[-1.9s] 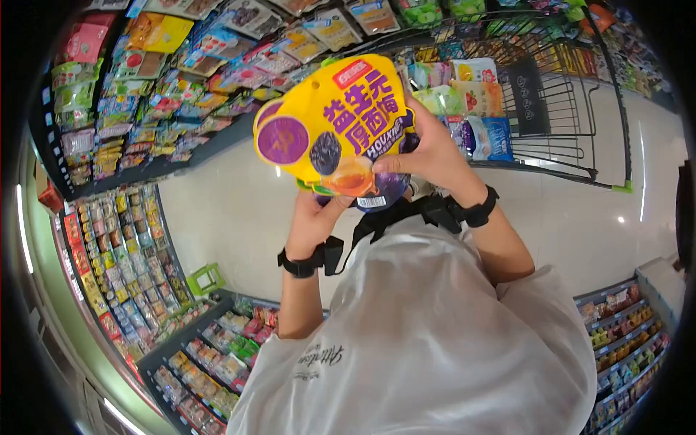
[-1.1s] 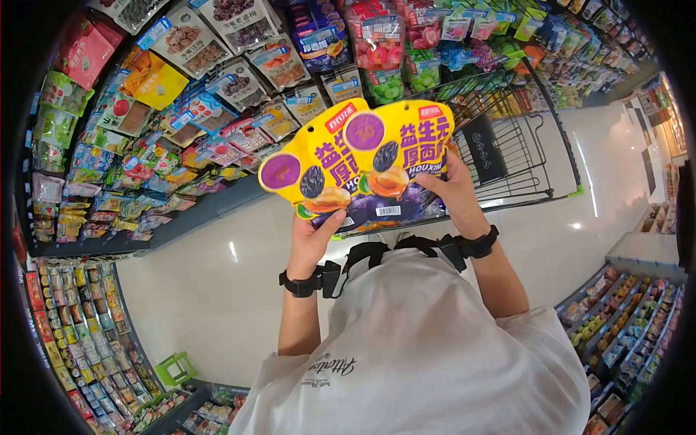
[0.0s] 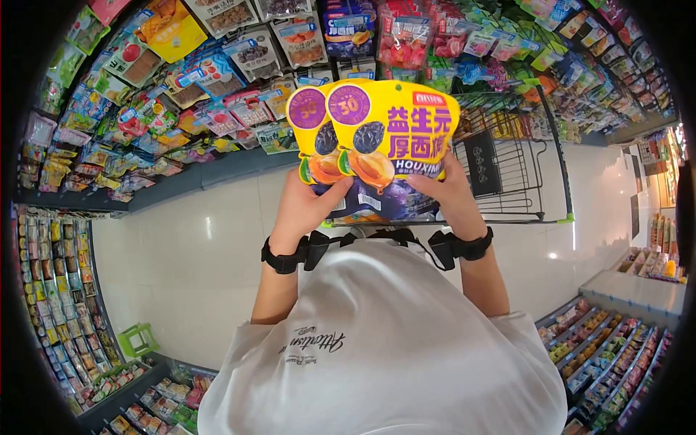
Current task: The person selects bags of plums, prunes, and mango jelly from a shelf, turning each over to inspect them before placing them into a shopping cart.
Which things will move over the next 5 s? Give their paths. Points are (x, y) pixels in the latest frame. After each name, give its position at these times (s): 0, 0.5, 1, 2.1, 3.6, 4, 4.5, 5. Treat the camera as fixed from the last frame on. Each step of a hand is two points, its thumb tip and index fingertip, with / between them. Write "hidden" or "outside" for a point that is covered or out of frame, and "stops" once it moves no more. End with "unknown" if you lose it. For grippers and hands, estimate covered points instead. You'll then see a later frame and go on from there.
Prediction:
pair of yellow prune bags: (375, 147) (373, 153) (369, 182) (364, 159) (318, 173) (348, 182) (379, 165) (363, 169)
left hand: (351, 180)/(349, 163) (345, 183)/(346, 170) (328, 213)/(324, 186) (345, 191)/(342, 166) (296, 187)/(303, 169) (305, 197)/(296, 170) (361, 151)/(360, 153) (352, 171)/(333, 157)
right hand: (407, 182)/(407, 159) (407, 179)/(407, 155) (406, 204)/(415, 169) (381, 179)/(391, 161) (350, 142)/(324, 159) (365, 180)/(358, 165) (393, 153)/(389, 150) (375, 167)/(371, 164)

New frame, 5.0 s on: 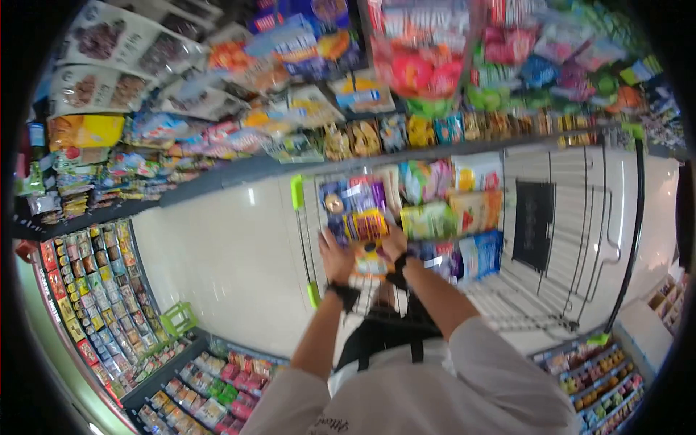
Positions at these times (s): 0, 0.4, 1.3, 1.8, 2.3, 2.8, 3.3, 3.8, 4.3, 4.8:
pair of yellow prune bags: (367, 233) (368, 239) (336, 272) (336, 272) (336, 272) (336, 272) (336, 272) hidden hidden hidden
pair of white bags of dark plums: (130, 46) (130, 46) (130, 46) (129, 37) (122, 59) (171, 163) (198, 286) (267, 398) (287, 409) outside
left hand: (349, 242)/(323, 226) (372, 235)/(369, 232) (189, 208)/(181, 183) (75, 92)/(74, 71) (65, 125)/(80, 91) (115, 194)/(134, 172) (181, 362)/(177, 330) outside outside outside
right hand: (382, 232)/(379, 224) (383, 237)/(382, 233) (159, 77)/(160, 39) (78, 59)/(98, 35) unknown

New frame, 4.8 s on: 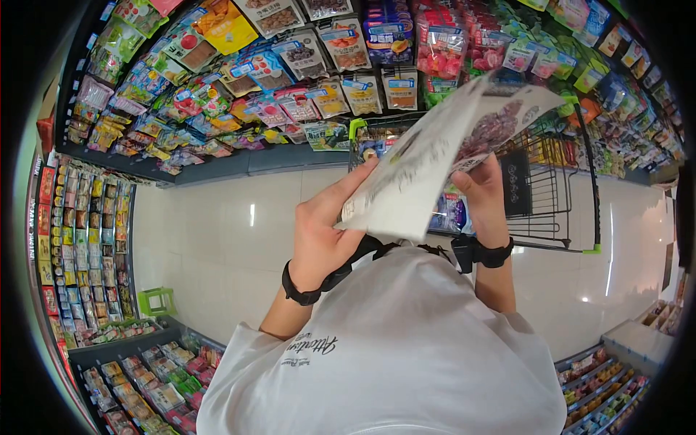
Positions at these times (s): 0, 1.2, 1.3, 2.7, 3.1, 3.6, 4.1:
pair of white bags of dark plums: (440, 152) (411, 129) (419, 130) (406, 165) (391, 136) stops
left hand: (374, 212)/(367, 168) (394, 205)/(380, 183) (395, 205)/(381, 182) (337, 178)/(348, 167) (333, 191)/(332, 168) (386, 204)/(375, 170) (386, 198)/(375, 159)
right hand: (453, 174)/(462, 141) (436, 183)/(447, 137) (443, 182)/(453, 135) (473, 175)/(455, 158) (462, 187)/(456, 157) (440, 185)/(437, 165) (456, 180)/(429, 158)

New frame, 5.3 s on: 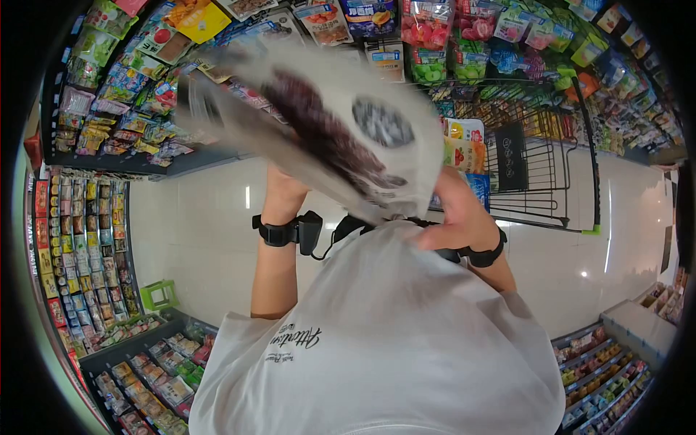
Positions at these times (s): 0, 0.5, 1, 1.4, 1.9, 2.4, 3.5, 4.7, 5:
pair of white bags of dark plums: (332, 130) (369, 130) (350, 125) (352, 120) (365, 125) (350, 133) (297, 108) (294, 109) (301, 122)
left hand: (317, 168)/(308, 140) (359, 167)/(339, 122) (322, 194)/(323, 157) (308, 194)/(310, 154) (327, 179)/(331, 149) (305, 148)/(321, 142) (242, 136)/(263, 122) (246, 140)/(269, 130) (265, 141)/(288, 138)
right hand: (415, 245)/(384, 165) (403, 138)/(386, 121) (400, 157)/(402, 122) (415, 154)/(423, 118) (431, 144)/(424, 128) (394, 139)/(399, 120) (325, 127)/(345, 100) (310, 128)/(321, 108) (316, 135)/(325, 120)

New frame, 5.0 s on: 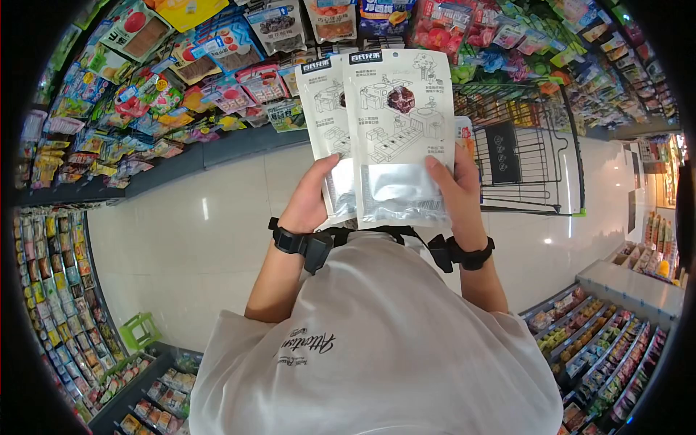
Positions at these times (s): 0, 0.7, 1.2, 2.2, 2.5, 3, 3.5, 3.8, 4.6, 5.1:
pair of white bags of dark plums: (381, 139) (307, 91) (450, 86) (408, 169) (396, 180) (389, 181) (413, 168) (234, 213) stops
wire shopping cart: (478, 150) (478, 150) (478, 150) (478, 150) (478, 150) (478, 150) (478, 150) (483, 132) (457, 156) (417, 160)
left hand: (336, 161)/(357, 156) (341, 163)/(320, 137) (407, 143)/(372, 84) (389, 177)/(361, 171) (379, 184)/(348, 173) (392, 198)/(369, 187) (400, 160)/(389, 166) (390, 177)/(379, 180) (366, 219)/(356, 217) (307, 225)/(303, 220)
right hand: (429, 162)/(427, 144) (362, 226)/(366, 151) (455, 115)/(444, 101) (423, 177)/(429, 175) (410, 184)/(419, 183) (409, 183)/(411, 186) (446, 163)/(440, 164) (464, 143)/(455, 148) (435, 212)/(441, 212) (376, 224)/(386, 220)

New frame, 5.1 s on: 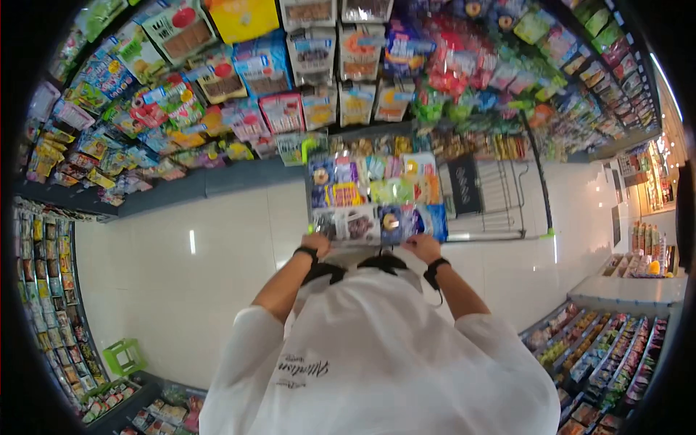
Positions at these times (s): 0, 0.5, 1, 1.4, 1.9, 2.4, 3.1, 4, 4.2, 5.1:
pair of white bags of tan plums: (309, 11) (309, 11) (309, 11) (309, 11) outside (318, 6) (373, 173) (428, 263) (423, 253) (414, 206)
wire shopping cart: (430, 190) (392, 191) (370, 196) (340, 201) stops
left hand: (332, 249)/(327, 245) (290, 263)/(286, 258) (263, 265)/(259, 263) (278, 35)/(269, 25) outside outside (373, 199)/(365, 168) (451, 283)/(455, 237) (445, 257)/(444, 226) (430, 245)/(424, 221)
right hand: (402, 246)/(409, 242) (428, 256)/(433, 251) (430, 220)/(424, 219) (389, 17)/(379, 7) outside outside (415, 183)/(411, 148) (495, 260)/(489, 228) (480, 252)/(472, 220) (476, 223)/(459, 195)

